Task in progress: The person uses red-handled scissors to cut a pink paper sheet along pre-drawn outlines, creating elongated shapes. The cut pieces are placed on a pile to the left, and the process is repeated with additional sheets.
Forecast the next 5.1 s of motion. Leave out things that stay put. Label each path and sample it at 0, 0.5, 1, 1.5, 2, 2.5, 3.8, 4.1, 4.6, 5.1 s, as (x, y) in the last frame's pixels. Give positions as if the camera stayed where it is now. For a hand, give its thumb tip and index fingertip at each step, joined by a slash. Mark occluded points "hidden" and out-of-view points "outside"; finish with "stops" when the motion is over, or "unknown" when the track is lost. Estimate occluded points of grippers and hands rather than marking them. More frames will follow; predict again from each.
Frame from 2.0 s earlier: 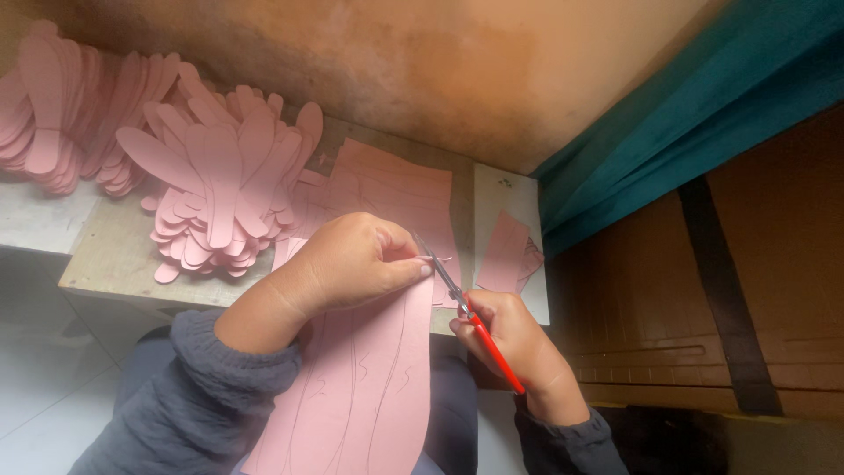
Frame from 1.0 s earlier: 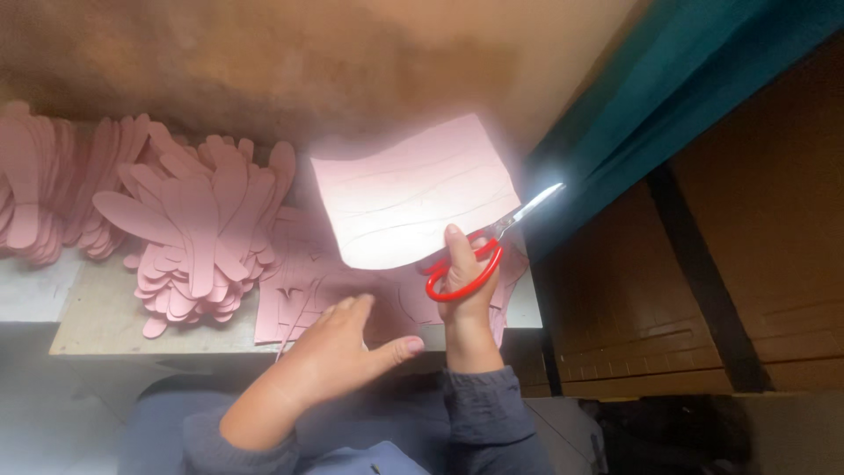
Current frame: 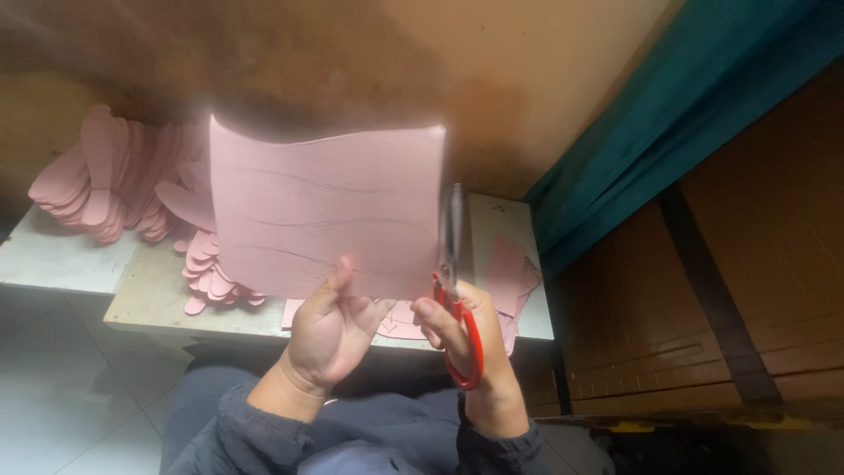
red-handled scissors: (451, 290) (387, 343) (368, 359) (437, 317) (463, 295) (416, 311) (426, 274) (425, 274) (468, 266) (442, 274)
pink sheet with drawn outlines: (327, 215) (314, 230) (309, 219) (246, 204) (266, 241) (264, 218) (274, 207) (277, 206) (369, 192) (375, 133)
left hand: (342, 262)/(382, 250) (349, 254)/(392, 281) (347, 257)/(352, 309) (300, 243)/(322, 234) (381, 312)/(395, 305) (374, 254)/(391, 254) (398, 226)/(414, 248) (395, 226)/(402, 228) (403, 283)/(406, 288) (383, 236)/(388, 234)
right hand: (418, 299)/(418, 315) (356, 381)/(363, 366) (339, 413)/(355, 353) (426, 345)/(418, 280) (428, 307)/(440, 269) (398, 318)/(391, 281) (410, 270)/(403, 253) (410, 270)/(396, 264) (441, 265)/(441, 264) (416, 275)/(425, 251)

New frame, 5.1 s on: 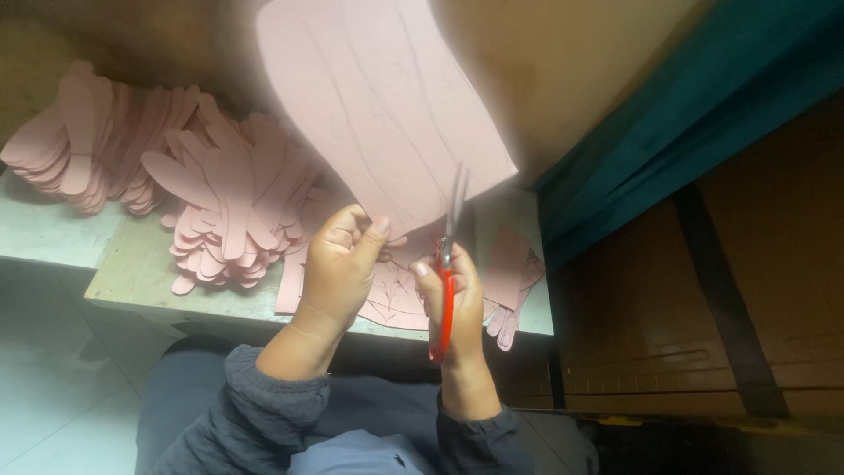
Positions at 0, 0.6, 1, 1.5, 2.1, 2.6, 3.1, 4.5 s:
red-handled scissors: (446, 267) (413, 293) (417, 294) (418, 295) (420, 297) (423, 303) (423, 310) (421, 312)
pink sheet with drawn outlines: (382, 112) (373, 119) (377, 121) (374, 124) (376, 125) (390, 128) (411, 143) (445, 162)
left hand: (386, 224)/(391, 223) (384, 227)/(386, 231) (398, 234)/(397, 241) (405, 239)/(400, 244) (401, 239)/(397, 247) (395, 244)/(397, 247) (392, 251)/(386, 260) (398, 250)/(381, 267)
right hand: (418, 266)/(429, 242) (389, 299)/(387, 277) (393, 301)/(391, 276) (393, 299)/(388, 280) (399, 299)/(394, 290) (403, 307)/(396, 291) (411, 317)/(402, 299) (405, 323)/(399, 320)

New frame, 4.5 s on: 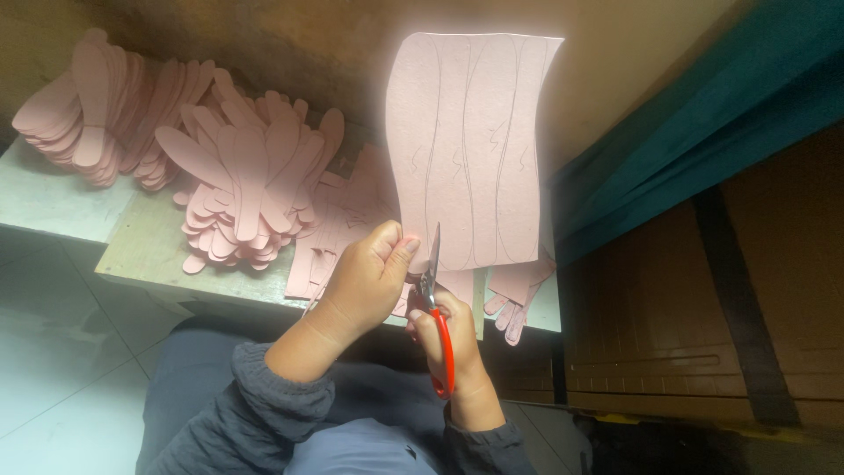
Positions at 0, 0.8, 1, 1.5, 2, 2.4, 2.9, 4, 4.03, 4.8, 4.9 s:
red-handled scissors: (431, 303) (430, 301) (427, 301) (420, 311) (420, 312) (420, 312) (408, 312) (397, 306) (398, 307) (402, 314) (405, 314)
pink sheet with drawn outlines: (467, 153) (458, 151) (451, 151) (440, 161) (439, 162) (432, 163) (415, 163) (434, 190) (440, 193) (437, 199) (441, 201)
left hand: (414, 240)/(396, 257) (410, 238)/(394, 260) (403, 231)/(390, 254) (393, 222)/(388, 238) (395, 224)/(392, 239) (393, 223)/(390, 240) (368, 210)/(368, 237) (382, 220)/(369, 240) (384, 221)/(371, 242) (385, 226)/(376, 252) (390, 229)/(384, 254)
right hand: (416, 314)/(409, 311) (420, 307)/(416, 317) (416, 308)/(409, 312) (398, 326)/(397, 324) (402, 318)/(403, 336) (404, 318)/(394, 316) (392, 317)/(386, 305) (389, 313)/(381, 319) (389, 313)/(379, 320) (380, 319)/(375, 325) (383, 321)/(379, 341)

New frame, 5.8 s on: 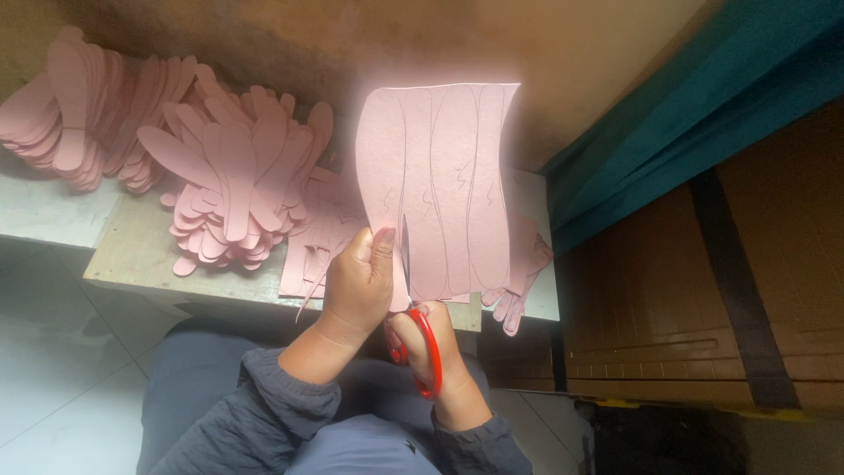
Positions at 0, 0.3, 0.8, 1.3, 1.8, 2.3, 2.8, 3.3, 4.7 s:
red-handled scissors: (411, 311) (411, 311) (411, 311) (411, 327) (412, 323) (416, 331) (419, 335) (417, 336) (389, 319)
pink sheet with drawn outlines: (434, 191) (431, 190) (428, 190) (413, 198) (405, 195) (424, 210) (423, 208) (420, 210) (354, 178)
left hand: (390, 233)/(386, 250) (388, 232)/(385, 250) (381, 227)/(382, 252) (362, 213)/(361, 237) (356, 214)/(358, 235) (371, 223)/(374, 239) (374, 227)/(374, 245) (370, 225)/(374, 247) (306, 189)/(304, 211)
right hand: (394, 321)/(398, 344) (396, 320)/(395, 338) (395, 319)/(388, 328) (379, 324)/(373, 314) (382, 318)/(375, 300) (377, 331)/(373, 310) (387, 322)/(383, 315) (387, 320)/(381, 304) (373, 327)/(375, 326)

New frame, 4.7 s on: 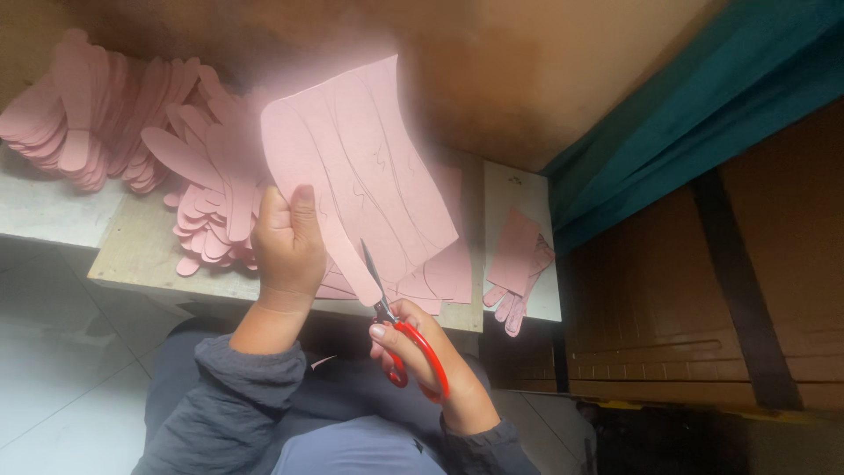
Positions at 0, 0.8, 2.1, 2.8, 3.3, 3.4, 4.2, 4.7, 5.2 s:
red-handled scissors: (390, 319) (406, 315) (419, 339) (427, 353) (422, 350) (422, 350) (428, 354) (431, 374) (421, 333)
pink sheet with drawn outlines: (356, 178) (387, 210) (423, 215) (427, 220) (421, 222) (421, 222) (436, 231) (423, 227) (425, 251)
left hand: (308, 190)/(306, 212) (345, 211)/(340, 236) (374, 231)/(378, 251) (381, 234)/(381, 255) (376, 229)/(378, 253) (377, 230)/(380, 255) (389, 245)/(390, 266) (371, 231)/(368, 251) (374, 225)/(361, 236)
right hand: (374, 327)/(377, 326) (395, 332)/(390, 311) (385, 323)/(380, 326) (397, 313)/(384, 322) (390, 316)/(383, 334) (389, 317)/(384, 333) (397, 310)/(381, 307) (389, 312)/(382, 318) (382, 336)/(385, 345)

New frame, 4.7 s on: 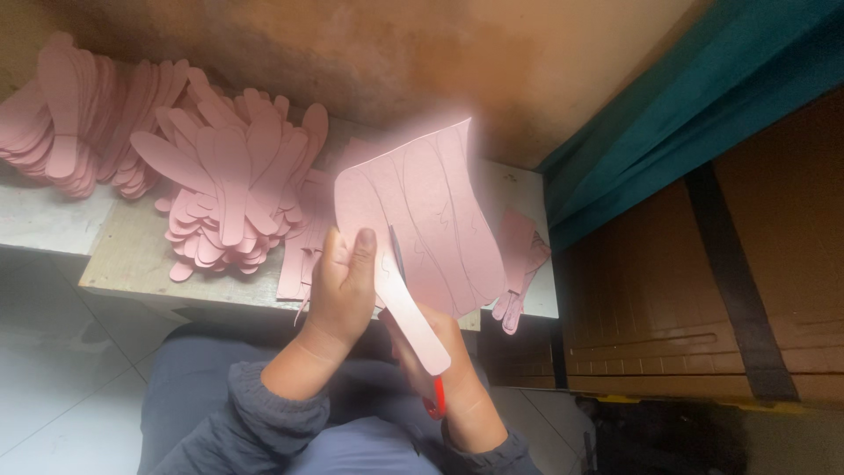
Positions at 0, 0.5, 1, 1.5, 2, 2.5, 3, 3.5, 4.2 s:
red-handled scissors: (430, 375) (419, 334) (417, 331) (422, 334) (423, 332) (421, 331) (428, 333) (426, 327) (431, 276)
pink sheet with drawn outlines: (418, 227) (421, 251) (417, 250) (419, 249) (431, 259) (430, 261) (445, 277) (444, 272) (452, 241)
left hand: (367, 233)/(364, 252) (370, 226)/(357, 237) (364, 225)/(354, 236) (366, 228)/(355, 239) (376, 234)/(364, 241) (375, 236)/(369, 235) (391, 247)/(379, 254) (390, 244)/(380, 249) (403, 212)/(389, 223)
right hand: (386, 313)/(379, 320) (379, 338)/(383, 347) (390, 331)/(386, 340) (387, 333)/(384, 341) (398, 333)/(390, 339) (402, 332)/(385, 333) (398, 340)/(390, 343) (400, 328)/(392, 325) (406, 278)/(407, 278)

